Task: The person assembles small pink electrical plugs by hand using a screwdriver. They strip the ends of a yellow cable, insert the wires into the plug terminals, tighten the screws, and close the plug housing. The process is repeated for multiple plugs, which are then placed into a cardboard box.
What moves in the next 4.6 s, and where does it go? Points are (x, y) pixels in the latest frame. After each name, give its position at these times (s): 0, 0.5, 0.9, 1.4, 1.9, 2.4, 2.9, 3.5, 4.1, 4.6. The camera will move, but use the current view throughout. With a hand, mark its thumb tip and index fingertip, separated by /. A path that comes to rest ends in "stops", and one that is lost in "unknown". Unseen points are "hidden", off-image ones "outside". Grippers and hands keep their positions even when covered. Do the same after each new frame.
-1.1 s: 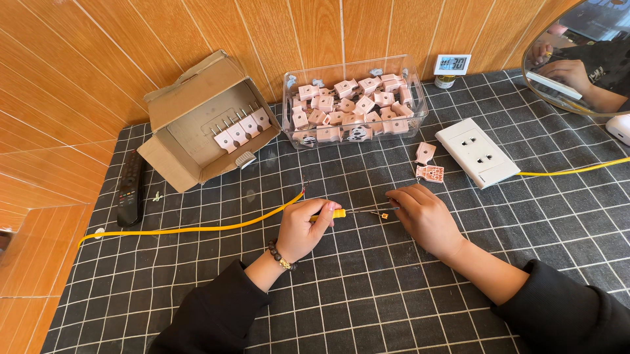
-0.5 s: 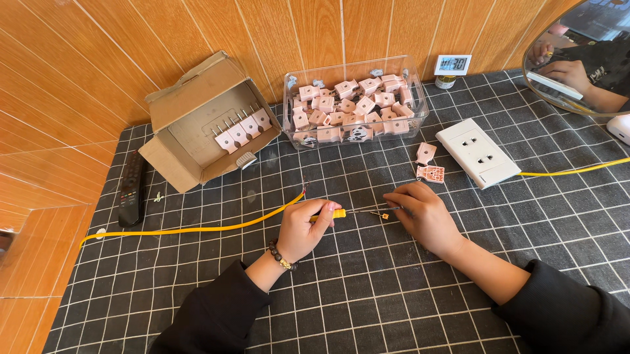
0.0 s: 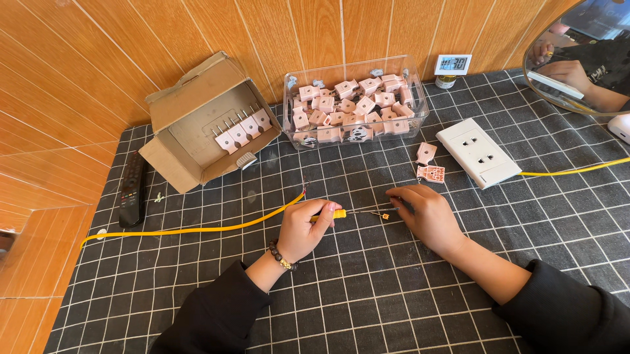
small metal plug pin with screw terminal: (392, 205) (393, 205) (393, 204) (393, 205) (394, 206) (393, 206) (393, 205) (393, 205) (393, 204) (395, 190)
left hand: (332, 205)/(339, 208) (332, 204)/(339, 209) (332, 204)/(340, 209) (332, 205)/(340, 209) (333, 204)/(340, 209) (333, 205)/(340, 209) (334, 205)/(340, 209) (334, 205)/(340, 210) (333, 204)/(341, 207) (337, 204)/(338, 196)
right hand: (395, 200)/(389, 195) (395, 201)/(389, 197) (395, 202)/(390, 197) (396, 204)/(393, 200) (396, 206)/(395, 203) (395, 205)/(394, 203) (394, 205)/(394, 203) (393, 204)/(393, 203) (394, 204)/(393, 202) (400, 183)/(394, 182)

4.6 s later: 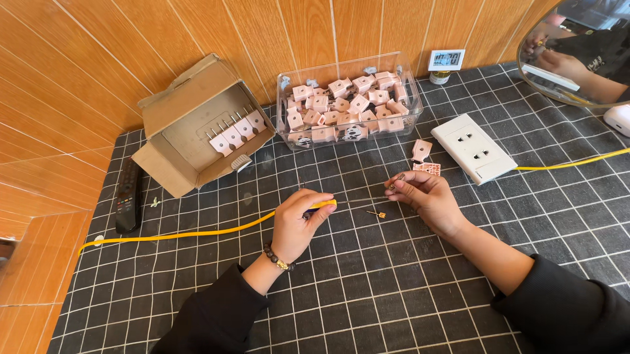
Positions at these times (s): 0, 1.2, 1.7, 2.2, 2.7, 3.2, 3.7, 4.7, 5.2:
yellow-handled screwdriver: (336, 203) (340, 207) (343, 207) (337, 208) (340, 204) (340, 204) (340, 206) (357, 229) (357, 235)
small metal plug pin with screw terminal: (391, 188) (392, 195) (393, 193) (390, 194) (392, 193) (393, 190) (393, 188) (411, 169) (406, 172)
left hand: (332, 204)/(333, 195) (337, 209)/(338, 203) (337, 209)/(342, 202) (326, 203)/(334, 200) (335, 208)/(339, 192) (332, 205)/(337, 199) (332, 206)/(336, 199) (353, 225)/(357, 217) (349, 232)/(351, 226)
right hand: (395, 181)/(390, 180) (394, 189)/(388, 187) (395, 190)/(394, 190) (390, 194)/(391, 194) (391, 194)/(391, 195) (393, 191)/(392, 192) (393, 191)/(391, 190) (409, 170)/(409, 167) (404, 172)/(402, 170)

